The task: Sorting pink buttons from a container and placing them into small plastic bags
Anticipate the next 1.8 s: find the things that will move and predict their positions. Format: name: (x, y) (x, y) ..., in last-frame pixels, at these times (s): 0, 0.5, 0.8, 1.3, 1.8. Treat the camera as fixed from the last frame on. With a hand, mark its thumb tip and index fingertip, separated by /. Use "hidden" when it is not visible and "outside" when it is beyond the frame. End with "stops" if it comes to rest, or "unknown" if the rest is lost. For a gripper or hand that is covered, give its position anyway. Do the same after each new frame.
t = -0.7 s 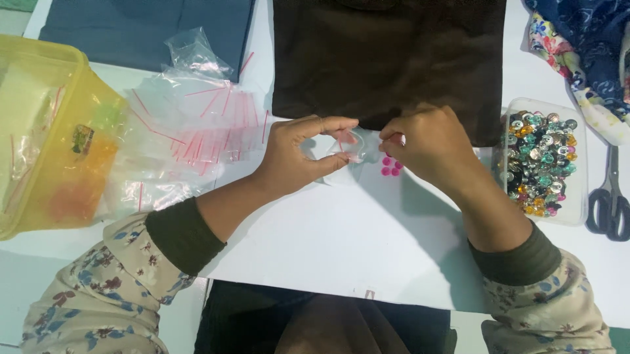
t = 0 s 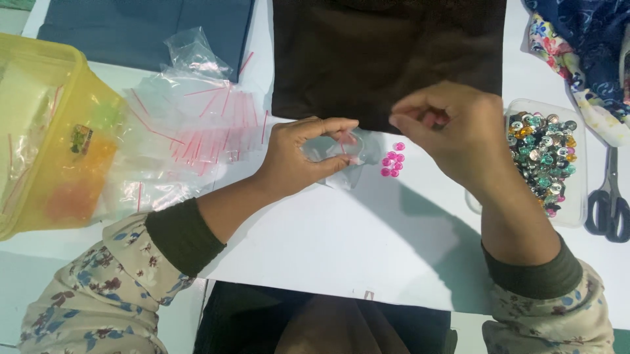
right hand: (394, 123)/(397, 111) (402, 145)/(402, 144) (378, 132)/(380, 117) (391, 138)/(387, 135) (390, 157)/(389, 151)

